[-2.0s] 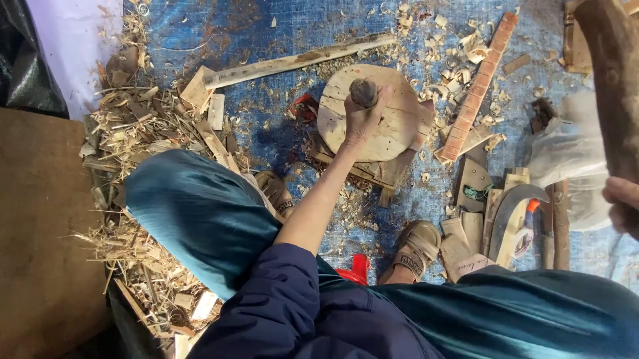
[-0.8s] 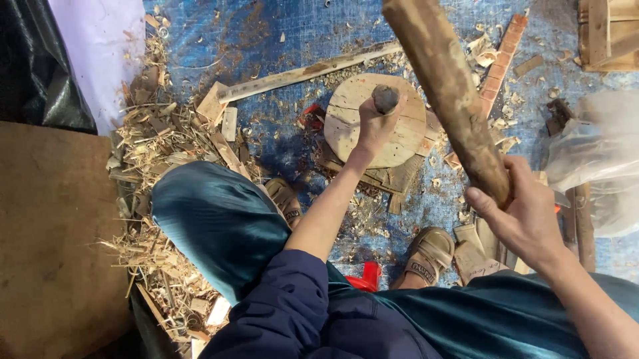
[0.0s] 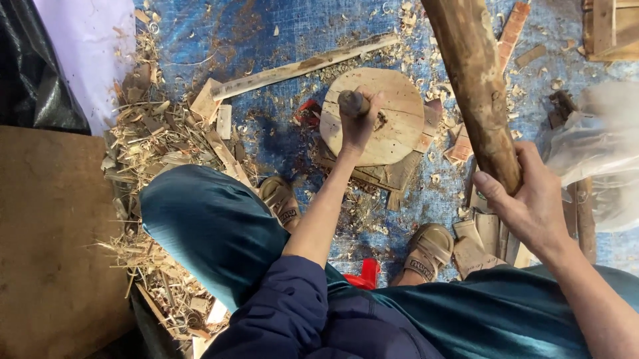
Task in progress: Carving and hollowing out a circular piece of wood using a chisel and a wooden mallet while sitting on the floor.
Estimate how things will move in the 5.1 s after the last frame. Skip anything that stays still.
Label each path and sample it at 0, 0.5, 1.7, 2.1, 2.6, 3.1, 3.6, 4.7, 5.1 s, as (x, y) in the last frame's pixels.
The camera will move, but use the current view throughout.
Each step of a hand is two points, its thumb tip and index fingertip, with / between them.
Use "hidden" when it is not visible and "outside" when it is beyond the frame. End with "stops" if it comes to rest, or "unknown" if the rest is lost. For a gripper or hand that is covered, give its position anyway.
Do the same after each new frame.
wooden log mallet: (477, 85) (438, 89) (439, 91) (443, 92) (452, 76) (469, 74) (496, 70) (476, 77) (473, 77)
wooden-handled chisel: (354, 105) (358, 107) (366, 94) (382, 88) (388, 88) (401, 82) (362, 84) (351, 76) (352, 79)
left hand: (382, 95)/(374, 107) (386, 98)/(379, 109) (396, 88)/(383, 94) (408, 89)/(403, 93) (402, 91)/(395, 79) (417, 90)/(414, 84) (387, 85)/(382, 95) (377, 74)/(367, 86) (381, 71)/(367, 68)
right hand: (475, 179)/(494, 154) (455, 183)/(475, 158) (457, 185)/(476, 157) (459, 181)/(477, 156) (457, 166)/(472, 148) (466, 164)/(494, 133) (482, 162)/(509, 135) (473, 169)/(490, 146) (470, 168)/(487, 147)

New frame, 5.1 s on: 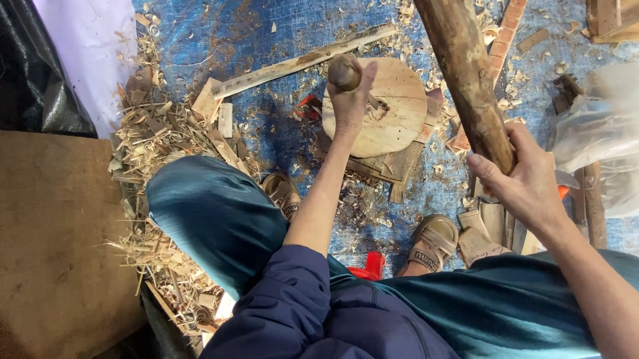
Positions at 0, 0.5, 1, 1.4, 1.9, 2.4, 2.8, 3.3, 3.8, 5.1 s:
wooden log mallet: (465, 68) (452, 71) (448, 72) (447, 74) (426, 83) (513, 61) (483, 61) (507, 59) (546, 57) (582, 86)
wooden-handled chisel: (346, 77) (370, 82) (373, 82) (374, 81) (392, 82) (356, 75) (356, 71) (353, 81) (353, 91) (342, 105)
round wooden disc: (374, 107) (374, 107) (374, 107) (374, 107) (374, 107) (374, 107) (374, 107) (370, 106) (371, 120) (369, 121)
left hand: (375, 67)/(361, 65) (395, 82)/(385, 81) (400, 82)/(389, 83) (403, 80)/(391, 81) (405, 85)/(409, 62) (381, 70)/(371, 61) (376, 83)/(358, 63) (376, 87)/(367, 84) (372, 96)/(357, 84) (372, 99)/(357, 101)
right hand: (466, 159)/(484, 137) (460, 164)/(476, 141) (459, 167)/(475, 148) (459, 167)/(476, 147) (453, 162)/(463, 146) (494, 146)/(519, 126) (475, 151)/(498, 132) (494, 139)/(522, 117) (525, 127)/(549, 106) (558, 125)/(559, 116)

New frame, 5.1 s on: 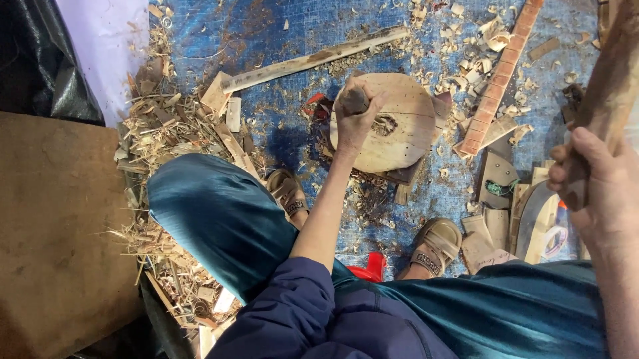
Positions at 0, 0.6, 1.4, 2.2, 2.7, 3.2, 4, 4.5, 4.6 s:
wooden log mallet: (609, 95) (589, 87) (576, 85) (421, 96) (412, 99) (424, 77) (408, 92) (419, 74) (436, 74)
wooden-handled chisel: (356, 103) (365, 108) (369, 115) (381, 100) (378, 99) (381, 92) (381, 96) (385, 88) (389, 86)
left hand: (388, 98)/(372, 99) (391, 100)/(383, 106) (395, 107)/(386, 112) (403, 103)/(390, 73) (398, 96)/(399, 96) (401, 90)/(395, 87) (405, 94)/(398, 99) (403, 93)/(397, 96) (406, 92)/(402, 86)
right hand: (581, 134)/(581, 125) (561, 136)/(565, 126) (546, 139)/(554, 132) (463, 179)/(483, 139) (456, 176)/(470, 147) (458, 165)/(475, 130) (453, 164)/(468, 151) (455, 164)/(469, 137) (457, 164)/(476, 131)

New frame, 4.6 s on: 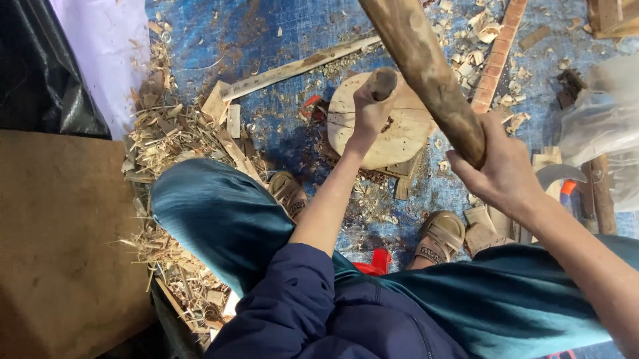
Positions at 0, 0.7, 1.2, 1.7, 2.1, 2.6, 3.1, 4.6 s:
wooden log mallet: (425, 70) (439, 67) (477, 65) (484, 74) (475, 75) (473, 77) (388, 102) (433, 65)
wooden-handled chisel: (382, 86) (381, 78) (348, 73) (342, 96) (345, 100) (350, 100) (351, 102) (394, 82)
left hand: (399, 90)/(395, 85) (398, 81)/(394, 82) (368, 62)/(362, 66) (356, 81)/(351, 85) (362, 86)/(356, 85) (369, 86)/(369, 91) (369, 93)/(363, 90) (415, 85)/(410, 78)
right hand: (452, 157)/(469, 123) (455, 151)/(475, 118) (464, 144)/(469, 125) (470, 144)/(479, 132) (467, 147)/(474, 134) (465, 148)/(471, 135) (440, 169)/(448, 148) (462, 150)/(484, 131)

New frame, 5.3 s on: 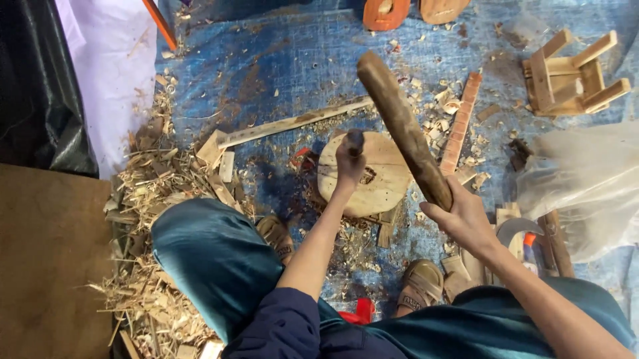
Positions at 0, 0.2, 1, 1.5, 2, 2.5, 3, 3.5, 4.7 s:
wooden log mallet: (404, 132) (427, 131) (466, 167) (511, 164) (481, 197) (434, 211) (453, 208) (447, 130) (393, 132)
wooden-handled chisel: (354, 146) (343, 143) (333, 158) (345, 162) (328, 167) (356, 150) (366, 138) (374, 126) (364, 131)
left hand: (356, 155)/(361, 140) (361, 134)/(351, 152) (354, 144)/(347, 156) (363, 155)/(356, 165) (348, 152)/(347, 164) (383, 138)/(373, 142) (389, 131)/(381, 143) (392, 128)/(390, 125) (380, 132)/(369, 129)
right hand: (414, 205)/(433, 201) (426, 198)/(440, 199) (458, 167)/(447, 177) (510, 154)/(493, 167) (471, 200)/(469, 208) (423, 224)/(425, 232) (437, 216)/(440, 221) (461, 200)/(477, 168) (430, 187)/(436, 168)

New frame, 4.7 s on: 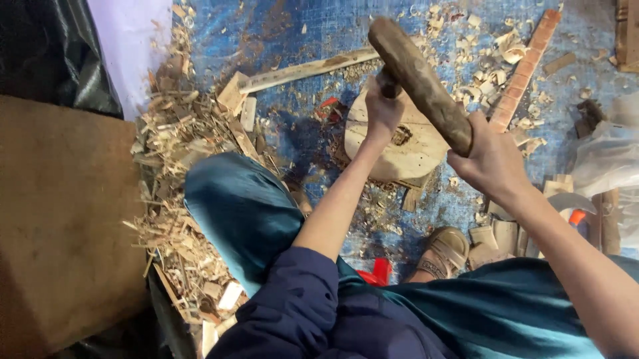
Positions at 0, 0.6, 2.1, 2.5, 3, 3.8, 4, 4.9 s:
wooden log mallet: (422, 88) (477, 74) (520, 87) (518, 88) (464, 86) (424, 75) (412, 101) (412, 91)
wooden-handled chisel: (389, 85) (374, 87) (377, 104) (380, 103) (385, 99) (400, 102) (391, 105) (382, 96)
left hand: (408, 87)/(396, 82) (394, 85)/(383, 77) (398, 98)/(394, 91) (401, 97)/(398, 99) (406, 94)/(402, 103) (417, 110)/(413, 101) (409, 103)/(406, 113) (402, 99)/(399, 98)
right hand: (455, 156)/(466, 134) (463, 148)/(472, 117) (486, 144)/(498, 132) (485, 144)/(499, 131) (467, 160)/(478, 141) (457, 144)/(472, 121) (452, 158)/(456, 127) (449, 161)/(453, 118)

